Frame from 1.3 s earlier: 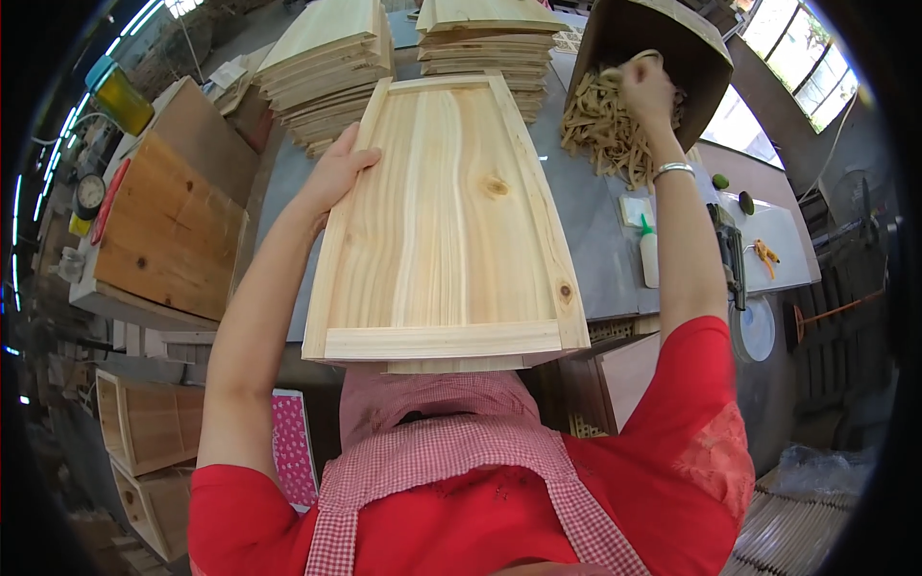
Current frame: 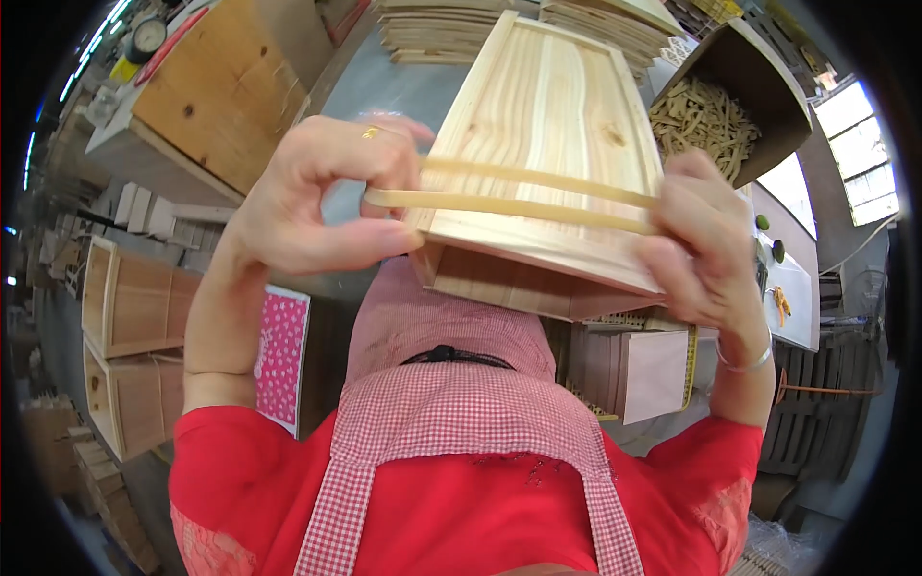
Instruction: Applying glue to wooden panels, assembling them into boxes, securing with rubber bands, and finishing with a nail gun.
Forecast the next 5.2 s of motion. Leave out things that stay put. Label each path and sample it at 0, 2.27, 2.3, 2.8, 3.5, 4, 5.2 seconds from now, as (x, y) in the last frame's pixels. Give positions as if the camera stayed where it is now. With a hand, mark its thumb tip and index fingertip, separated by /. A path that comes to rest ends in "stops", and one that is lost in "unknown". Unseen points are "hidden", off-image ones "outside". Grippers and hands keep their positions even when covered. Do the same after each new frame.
tapered wooden box: (536, 180) (536, 180) (536, 180) (528, 180) (474, 176) (479, 168) (539, 173)
tan rubber band: (526, 206) (552, 125) (544, 125) (542, 84) (559, 93) stops
left hand: (402, 244)/(360, 216) (447, 271)/(412, 221) (427, 253)/(384, 201) (460, 243)/(421, 193) (461, 243)/(412, 177) (445, 239)/(398, 171) (309, 230)/(323, 236)
right hand: (634, 238)/(670, 244) (628, 143)/(627, 126) (605, 143)/(602, 120) (514, 65)/(515, 60) (504, 193)/(430, 210) (523, 254)/(422, 230) (662, 165)/(669, 169)

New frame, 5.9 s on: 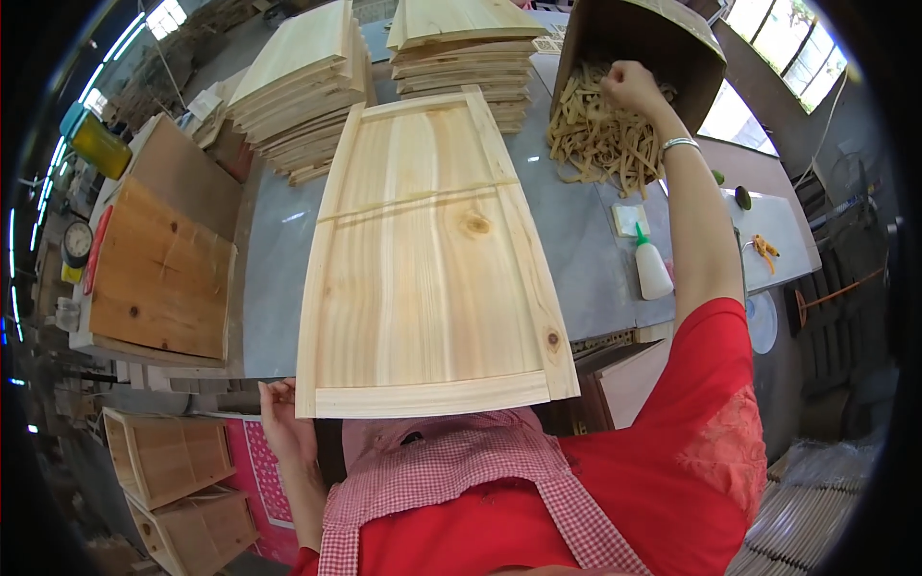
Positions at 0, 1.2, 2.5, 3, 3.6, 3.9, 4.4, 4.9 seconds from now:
tapered wooden box: (429, 266) (429, 266) (454, 245) (418, 233) (371, 173) (354, 193) (361, 188) (366, 214)
tan rubber band: (605, 79) (312, 357) (419, 334) stops
left hand: (257, 387)/(277, 391) (315, 411)/(304, 412) (368, 169)/(363, 187) (284, 156)/(297, 175) (271, 246)/(277, 231) (283, 270)/(285, 250) (369, 49)/outside (436, 40)/(475, 48)
right hand: (602, 81)/(611, 85) (634, 368)/(634, 372) (487, 148)/(516, 160) (508, 104)/(519, 106) (466, 217)/(500, 150) (453, 252)/(496, 187) (477, 197)/(473, 216) (491, 147)/(492, 167)

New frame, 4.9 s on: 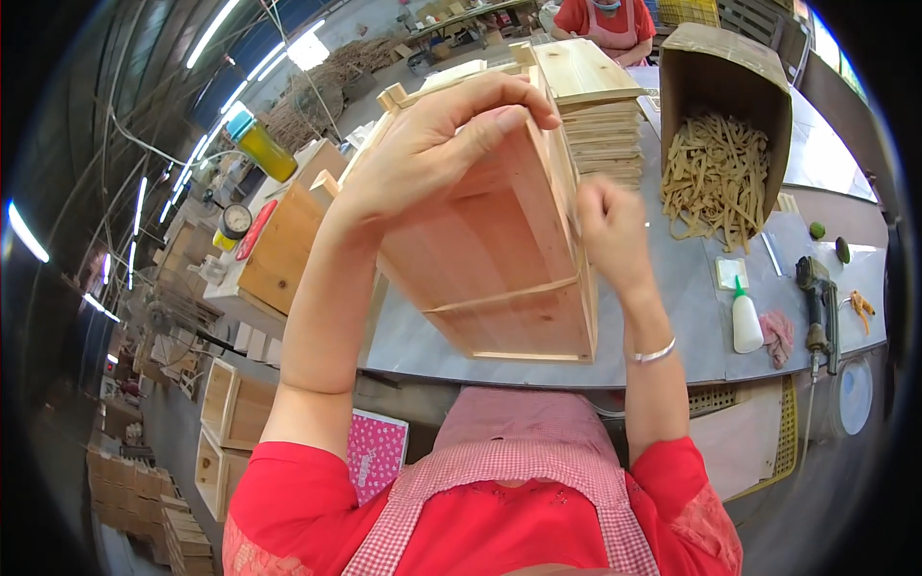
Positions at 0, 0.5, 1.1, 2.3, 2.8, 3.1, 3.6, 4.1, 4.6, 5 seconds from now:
tapered wooden box: (490, 230) (464, 239) (536, 246) (442, 204) (428, 220) (512, 222) (532, 215) (503, 200) (520, 190) (520, 194)
pink rag: (777, 336) (777, 336) (777, 336) (537, 40) (666, 206) (671, 296) stops
left hand: (516, 119)/(546, 120) (496, 81)/(541, 111) (541, 102)/(496, 121) (574, 160)/(505, 118) (477, 158)/(463, 124) (373, 84)/(381, 86) (426, 74)/(434, 79) (416, 80)/(431, 85) (438, 95)/(445, 108) (448, 110)/(457, 110)
right hand: (590, 193)/(594, 211) (520, 137)/(566, 152) (722, 293)/(724, 304) (551, 55)/(540, 49) (682, 213)/(685, 213) (645, 70)/(636, 56) (578, 34)/(577, 41) (579, 48)/(586, 57) (621, 102)/(624, 93) (592, 78)/(596, 90)

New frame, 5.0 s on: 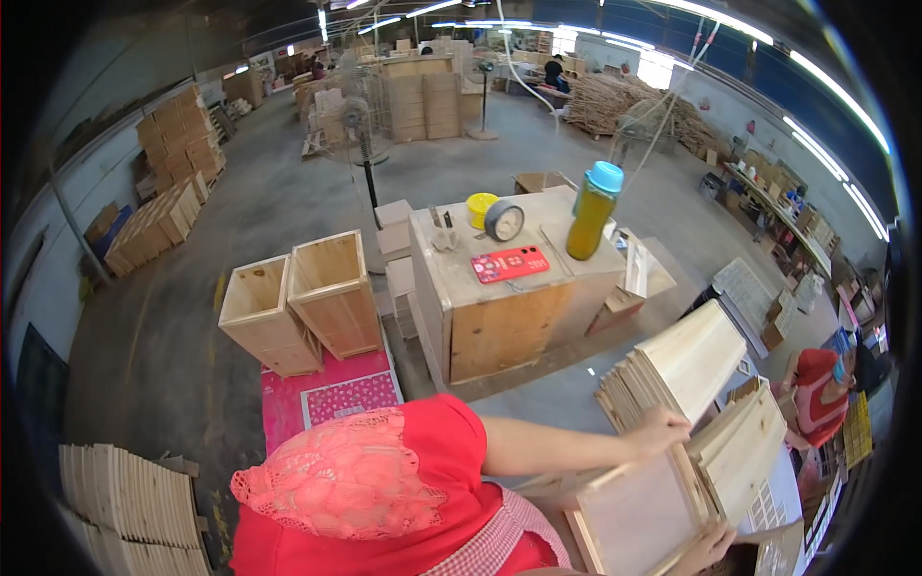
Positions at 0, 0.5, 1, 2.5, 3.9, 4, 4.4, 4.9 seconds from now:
tapered wooden box: (627, 511) (612, 520) (622, 513) (636, 485) (605, 498) (604, 497) (606, 481) (594, 479)
left hand: (683, 433)/(686, 430) (674, 443)/(675, 446) (679, 453)/(684, 450) (652, 402)/(651, 418) (678, 399)/(663, 425) (674, 394)/(661, 423) (672, 378)/(665, 406) (655, 364)/(649, 393)
right hand: (722, 523)/(717, 521) (718, 528)/(705, 534) (720, 526)/(708, 529) (714, 546)/(705, 544) (717, 502)/(700, 507) (716, 501)/(699, 504) (721, 487)/(708, 488) (631, 565)/(642, 563)

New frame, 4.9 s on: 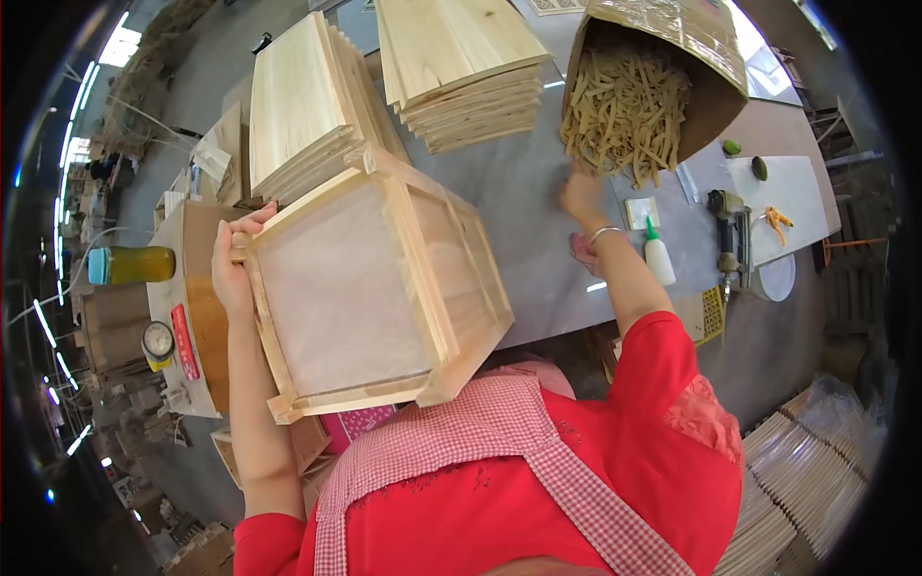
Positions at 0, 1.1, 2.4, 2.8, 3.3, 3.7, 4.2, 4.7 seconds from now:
tapered wooden box: (367, 288) (378, 271) stops
tan rubber band: (581, 164) (332, 350) (380, 290) (383, 277) (388, 285) (414, 330) (491, 223) (494, 203)
left hand: (223, 225)/(254, 230) (266, 413)/(267, 397) (309, 381)/(270, 382) (305, 365)/(270, 372) (307, 358)/(274, 373) (310, 360)/(290, 364) (400, 407)/(360, 385) (486, 354)/(438, 352)
right hand: (568, 180)/(572, 164) (322, 411)/(291, 394) (510, 387)/(481, 297) (479, 351)/(478, 288) (498, 361)/(484, 324) (497, 366)/(527, 376) (501, 344)/(519, 338) (533, 340)/(505, 323)

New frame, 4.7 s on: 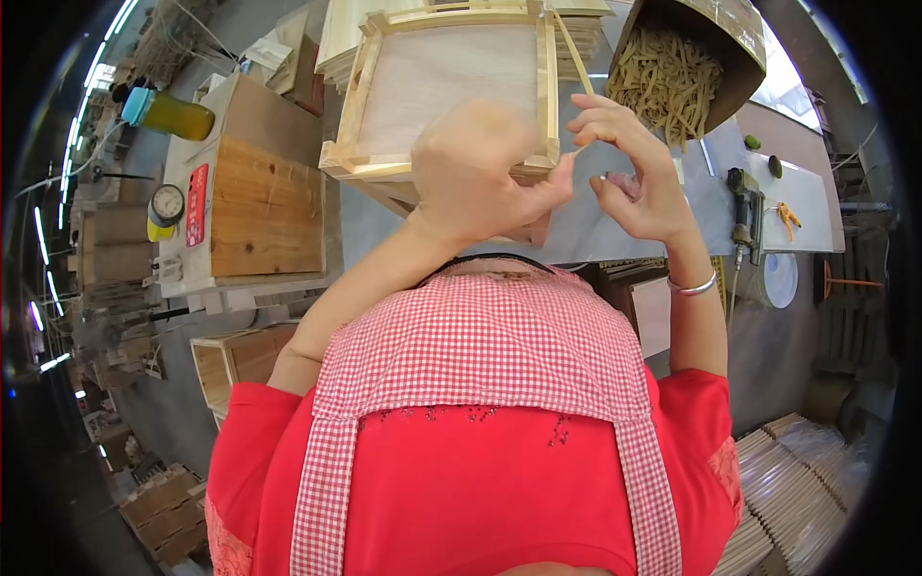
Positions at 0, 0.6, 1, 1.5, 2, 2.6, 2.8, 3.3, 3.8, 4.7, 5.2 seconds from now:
tapered wooden box: (444, 108) (457, 110) (443, 98) (463, 144) (458, 144) (483, 131) (476, 126) (499, 119) (483, 127) (457, 113) (465, 120)
tan rubber band: (576, 65) (365, 86) stops
pink rag: (622, 186) (615, 193) (532, 160) (660, 168) (630, 207) (630, 207) (630, 207) (630, 207) (630, 207) hidden hidden
left hand: (564, 166)/(520, 156) (517, 164)/(493, 163) (506, 155)/(516, 148) (528, 148)/(517, 152) (321, 118)/(336, 79) (434, 163)/(446, 175) (410, 169)/(423, 181) (411, 156)/(415, 172) (403, 95)/(423, 88) (352, 99)/(351, 67) (351, 119)/(350, 88)
right hand: (600, 177)/(585, 139) (626, 199)/(626, 187) (542, 175)/(563, 137) (647, 202)/(663, 180) (625, 152)/(630, 124) (374, 130)/(369, 116) (369, 128)/(365, 114) (351, 138)/(354, 122) (564, 131)/(567, 117) (553, 76)/(554, 38) (547, 69)/(542, 40)

